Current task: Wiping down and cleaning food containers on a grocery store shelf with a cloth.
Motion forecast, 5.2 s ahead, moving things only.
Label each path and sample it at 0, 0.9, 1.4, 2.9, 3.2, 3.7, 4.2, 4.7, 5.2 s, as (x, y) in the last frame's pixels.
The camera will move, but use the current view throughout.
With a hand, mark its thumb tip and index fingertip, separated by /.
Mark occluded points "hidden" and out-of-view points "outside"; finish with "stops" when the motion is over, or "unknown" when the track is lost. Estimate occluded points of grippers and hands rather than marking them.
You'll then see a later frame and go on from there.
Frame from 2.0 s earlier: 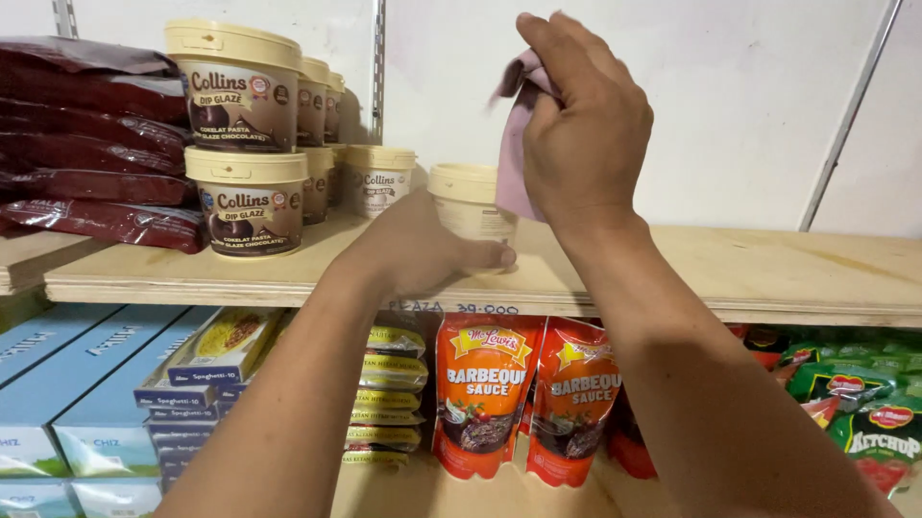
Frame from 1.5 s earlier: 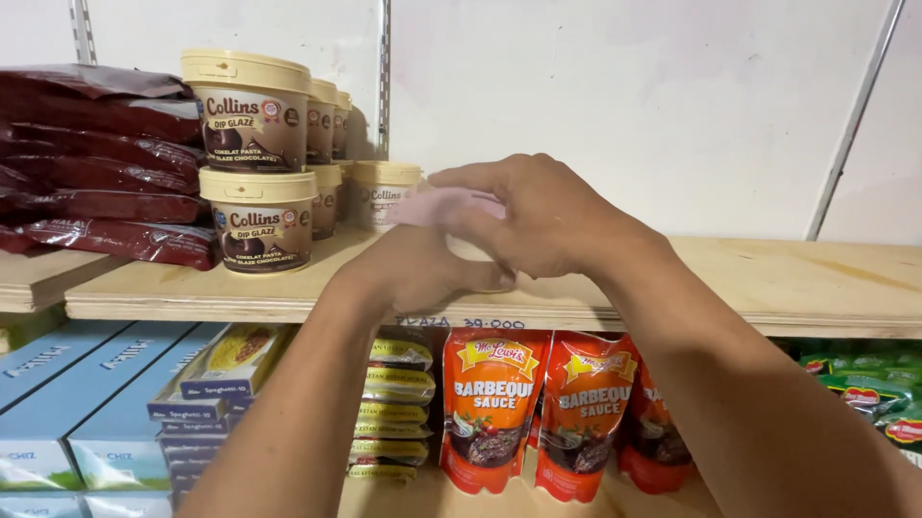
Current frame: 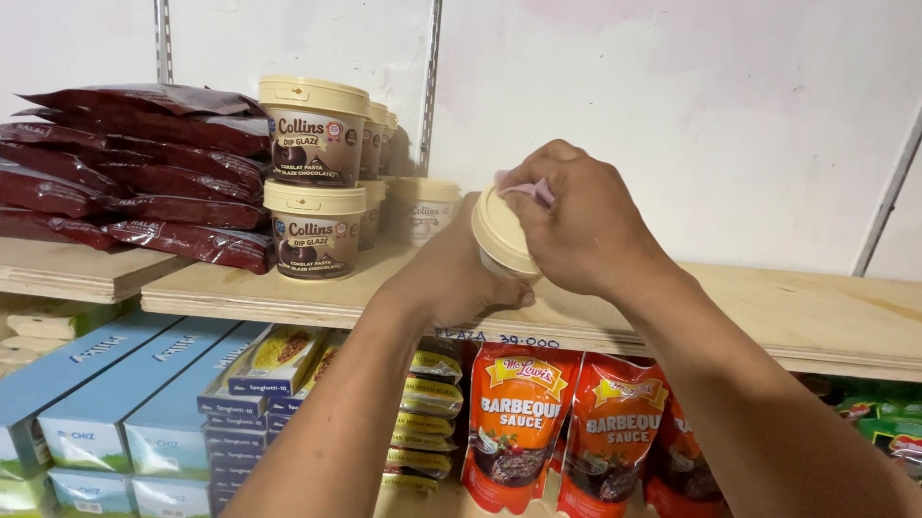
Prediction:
pink cleaning cloth: (527, 189) (534, 195) (610, 175) (583, 283) (580, 268) (510, 164) (572, 184) (582, 190) (622, 210)
white Collins dip glaze tub: (507, 237) (517, 240) (527, 237) (512, 231) (512, 237) (498, 234) (516, 245) (519, 246) (517, 256)
left hand: (531, 300)/(517, 201) (531, 301)/(516, 204) (528, 304)/(516, 206) (539, 290)/(487, 216) (537, 294)/(498, 221) (535, 294)/(509, 199) (539, 286)/(520, 256) (544, 293)/(525, 255) (533, 289)/(515, 263)
right hand: (515, 194)/(509, 187) (523, 209)/(512, 197) (582, 165)/(573, 160) (591, 247)/(588, 256) (598, 259)/(592, 258) (497, 193)/(487, 188) (601, 143)/(580, 144) (597, 156)/(574, 151) (656, 159)/(640, 145)

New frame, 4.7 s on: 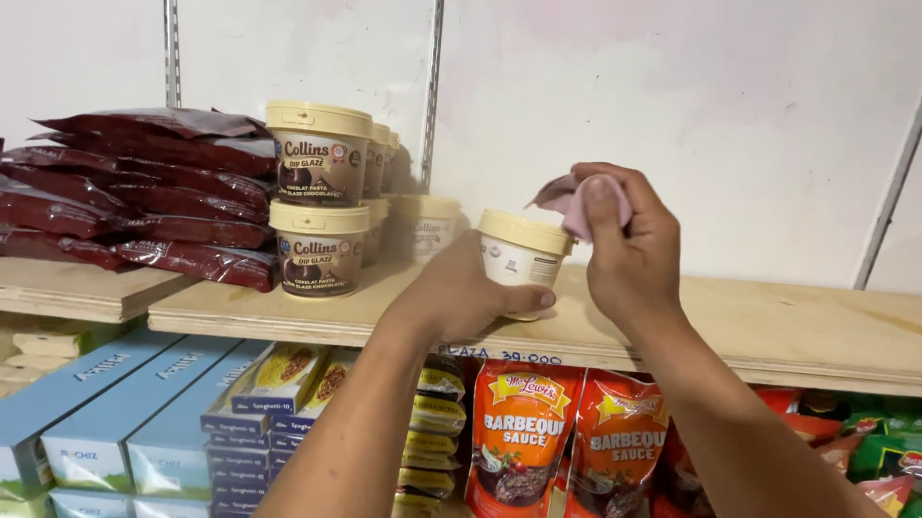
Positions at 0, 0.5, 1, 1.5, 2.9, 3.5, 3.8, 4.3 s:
pink cleaning cloth: (583, 204) (625, 223) (587, 260) (571, 277) (526, 212) (464, 176) (460, 175) (457, 173)
white Collins dip glaze tub: (521, 259) (521, 269) (493, 254) (470, 247) (472, 194) (422, 165) (417, 160) (413, 161)
left hand: (547, 306)/(528, 268) (536, 302)/(518, 275) (497, 257)/(431, 194) (464, 241)/(395, 184) (447, 293)/(424, 239) (448, 291)/(425, 300) (457, 284)/(432, 284) (455, 281)/(435, 294)
right hand: (598, 171)/(575, 166) (657, 173)/(641, 159) (571, 251)/(566, 213) (561, 273)/(537, 228) (494, 186)/(506, 172) (442, 152)/(445, 137) (435, 152)/(440, 138) (433, 150)/(438, 134)

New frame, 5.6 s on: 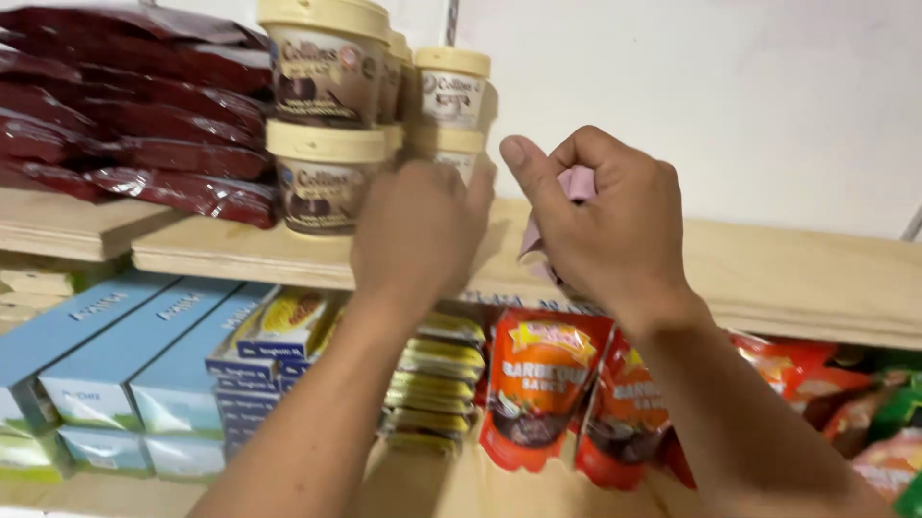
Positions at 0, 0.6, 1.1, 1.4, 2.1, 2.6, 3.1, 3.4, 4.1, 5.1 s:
pink cleaning cloth: (562, 201) outside outside outside outside outside outside (888, 70) (538, 141) (646, 121)
white Collins dip glaze tub: hidden hidden hidden outside outside outside (788, 416) (610, 187) (532, 211) (539, 220)
left hand: (487, 166)/(466, 209) outside outside outside outside outside (840, 478)/(676, 323) (645, 237)/(542, 133) (573, 246)/(536, 207) (573, 48)/(594, 68)
right hand: (516, 162)/(538, 200) outside outside outside outside outside outside (876, 49)/outside (495, 161)/(502, 164) (718, 24)/(636, 67)

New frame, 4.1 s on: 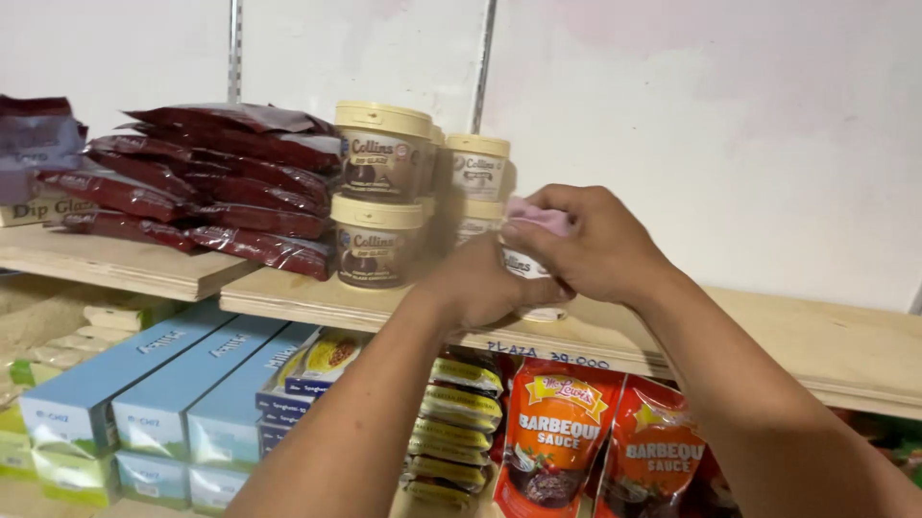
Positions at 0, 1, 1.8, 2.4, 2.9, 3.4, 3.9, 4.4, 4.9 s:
pink cleaning cloth: (539, 219) (615, 209) (592, 242) (572, 243) (552, 249) (542, 275) (569, 272) (514, 252) (588, 177)
white Collins dip glaze tub: (533, 270) (536, 278) hidden hidden hidden hidden hidden (537, 304) (532, 253)
left hand: (565, 299)/(539, 268) (559, 162)/(576, 173) (518, 199)/(531, 186) (523, 152)/(535, 122) (517, 154)/(507, 163) (515, 314)/(477, 302) (551, 340)/(558, 286) (558, 297)/(562, 283) (561, 297)/(556, 271)
right hand: (505, 232)/(511, 234) (661, 148)/(610, 170) (640, 162)/(611, 188) (672, 129)/(640, 151) (615, 116)/(622, 190) (514, 261)/(491, 209) (548, 244)/(521, 198) (504, 219)/(506, 222) (616, 132)/(608, 189)

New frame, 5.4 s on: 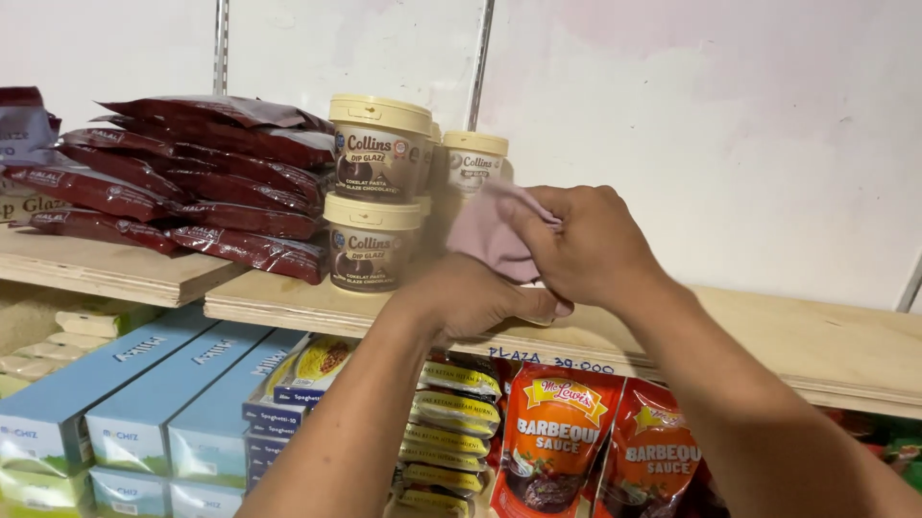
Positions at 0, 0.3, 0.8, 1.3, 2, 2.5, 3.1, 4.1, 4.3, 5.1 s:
pink cleaning cloth: (494, 230) (622, 177) (514, 211) (521, 247) (524, 209) (533, 202) (500, 222) (514, 222) (498, 217) (507, 220)
white Collins dip glaze tub: (539, 295) (538, 256) (534, 286) (521, 283) (520, 263) (543, 263) (505, 262) (473, 232) stops
left hand: (564, 317)/(543, 298) (568, 316)/(540, 253) (564, 301)/(553, 255) (569, 304)/(558, 238) (548, 309)/(534, 248) (543, 319)/(525, 225) (550, 310)/(547, 246) (487, 287)/(463, 283) (490, 294)/(473, 291) (491, 297)/(472, 292)
right hand: (505, 214)/(505, 211) (648, 161)/(616, 163) (525, 194)/(523, 195) (517, 202)/(512, 189) (535, 155)/(532, 183) (522, 173)/(523, 208) (493, 232)/(509, 236) (493, 243)/(500, 217) (477, 239)/(502, 210) (489, 233)/(500, 207)

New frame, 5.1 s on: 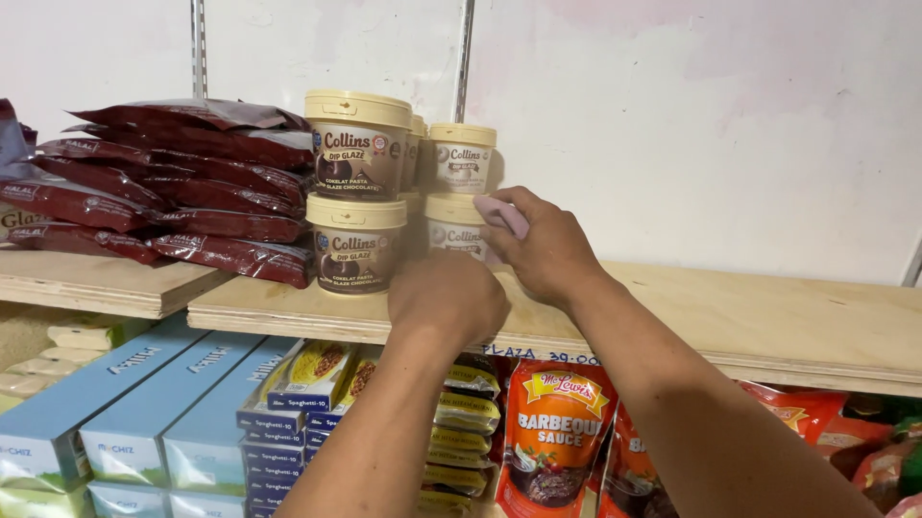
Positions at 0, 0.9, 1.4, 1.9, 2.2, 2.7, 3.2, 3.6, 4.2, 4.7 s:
pink cleaning cloth: (501, 216) outside outside outside outside outside outside (804, 264) (542, 148) (571, 188)
white Collins dip glaze tub: (461, 230) (439, 212) (439, 212) (439, 212) (439, 212) (439, 212) (439, 212) (439, 212) (439, 212) hidden
white Collins dip glaze tub: hidden hidden outside outside outside outside outside (764, 322) (510, 246) (517, 276)
left hand: (488, 297)/(468, 292) outside outside outside outside outside outside (799, 374)/(654, 267) (557, 263)/(486, 236) (498, 136)/(506, 152)
right hand: (483, 231)/(494, 203) outside outside outside outside outside outside (715, 314)/(782, 242) (531, 71)/(544, 126) (546, 124)/(553, 98)

